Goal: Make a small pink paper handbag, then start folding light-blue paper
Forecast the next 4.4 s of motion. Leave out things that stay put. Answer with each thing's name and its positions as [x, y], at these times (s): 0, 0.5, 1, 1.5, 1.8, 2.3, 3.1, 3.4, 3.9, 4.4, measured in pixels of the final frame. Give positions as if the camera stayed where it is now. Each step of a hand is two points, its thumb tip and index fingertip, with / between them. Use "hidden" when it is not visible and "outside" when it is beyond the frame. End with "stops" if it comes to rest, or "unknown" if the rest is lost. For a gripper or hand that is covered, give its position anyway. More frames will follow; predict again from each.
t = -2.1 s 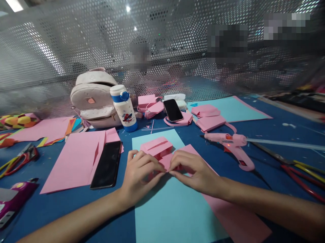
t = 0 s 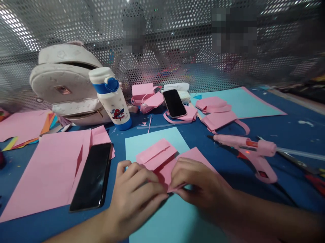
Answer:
left hand: [167, 187]/[166, 192] [170, 189]/[166, 193] [169, 192]/[167, 195] [166, 191]/[169, 194] [165, 194]/[169, 197] [168, 202]/[165, 206] [171, 198]/[165, 196] [174, 198]/[167, 196] [156, 185]/[160, 190] [170, 196]/[169, 197]
right hand: [173, 186]/[173, 191] [170, 189]/[172, 195] [170, 192]/[173, 198] [171, 191]/[175, 199] [173, 192]/[176, 201] [174, 195]/[178, 206] [172, 190]/[176, 198] [174, 192]/[177, 202] [171, 182]/[172, 185] [174, 172]/[173, 177]

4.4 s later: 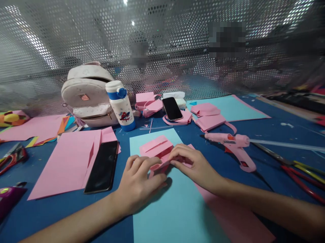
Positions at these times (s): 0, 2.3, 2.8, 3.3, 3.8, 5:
small pink paper handbag: [158, 151] [170, 183] [178, 192] [173, 178] [171, 177] [173, 174]
right hand: [170, 160]/[169, 163] [183, 154]/[180, 163] [182, 163]/[172, 163] [181, 154]/[174, 153] [185, 161]/[173, 165] [180, 190]/[168, 164]

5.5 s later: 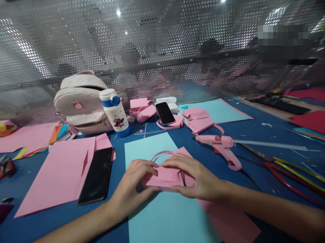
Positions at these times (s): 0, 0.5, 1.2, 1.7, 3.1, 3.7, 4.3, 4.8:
small pink paper handbag: [165, 177] [164, 177] [163, 177] [162, 176] [161, 178] [161, 178] [162, 176] [160, 168]
left hand: [161, 187]/[158, 177] [162, 189]/[161, 167] [162, 189]/[160, 164] [160, 183]/[156, 168] [151, 183]/[153, 172] [150, 183]/[154, 174] [154, 181]/[154, 165] [152, 172]/[146, 150]
right hand: [171, 187]/[162, 166] [171, 193]/[161, 165] [170, 191]/[159, 164] [169, 189]/[160, 164] [171, 186]/[161, 168] [170, 187]/[161, 169] [170, 184]/[161, 165] [174, 170]/[162, 162]

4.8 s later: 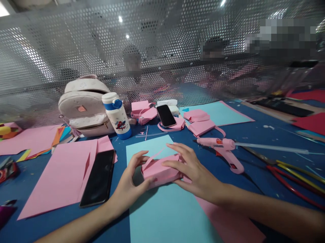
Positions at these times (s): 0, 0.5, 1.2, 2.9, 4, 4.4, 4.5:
small pink paper handbag: [161, 171] [161, 169] [155, 159] [193, 109] stops
left hand: [153, 174]/[148, 152] [153, 181]/[154, 161] [172, 144]/[170, 129] [195, 98]/[194, 92] [157, 109]/[160, 104] [152, 117]/[155, 113] [152, 118]/[155, 113]
right hand: [175, 173]/[163, 165] [171, 181]/[169, 146] [172, 181]/[168, 147] [174, 187]/[161, 180] [171, 187]/[163, 190] [172, 188]/[165, 193] [173, 189]/[166, 193]

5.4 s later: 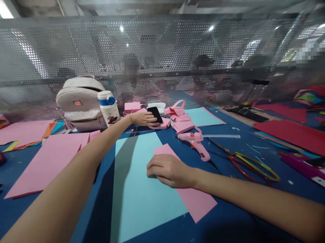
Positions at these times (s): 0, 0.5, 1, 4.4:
light-blue paper sheet: [202, 117] [202, 117] [202, 117] [214, 94]
left hand: [149, 122]/[156, 126] [154, 122]/[160, 126] [132, 139]/[130, 136] [119, 147]/[126, 139]
right hand: [156, 172]/[149, 178] [158, 184]/[173, 189] [160, 183]/[174, 188] [232, 91]/[234, 90]

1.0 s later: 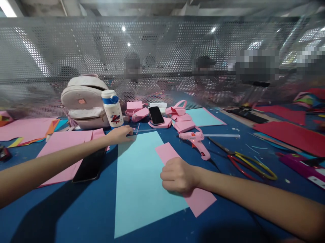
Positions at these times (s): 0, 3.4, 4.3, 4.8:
light-blue paper sheet: [203, 117] [215, 95] [198, 53] [151, 172]
left hand: [134, 137]/[132, 135] [122, 145]/[128, 137] [124, 145]/[129, 144] [120, 133]/[124, 138]
right hand: [163, 180]/[176, 185] [234, 92]/[235, 91] [262, 25]/[253, 36] [147, 121]/[147, 122]

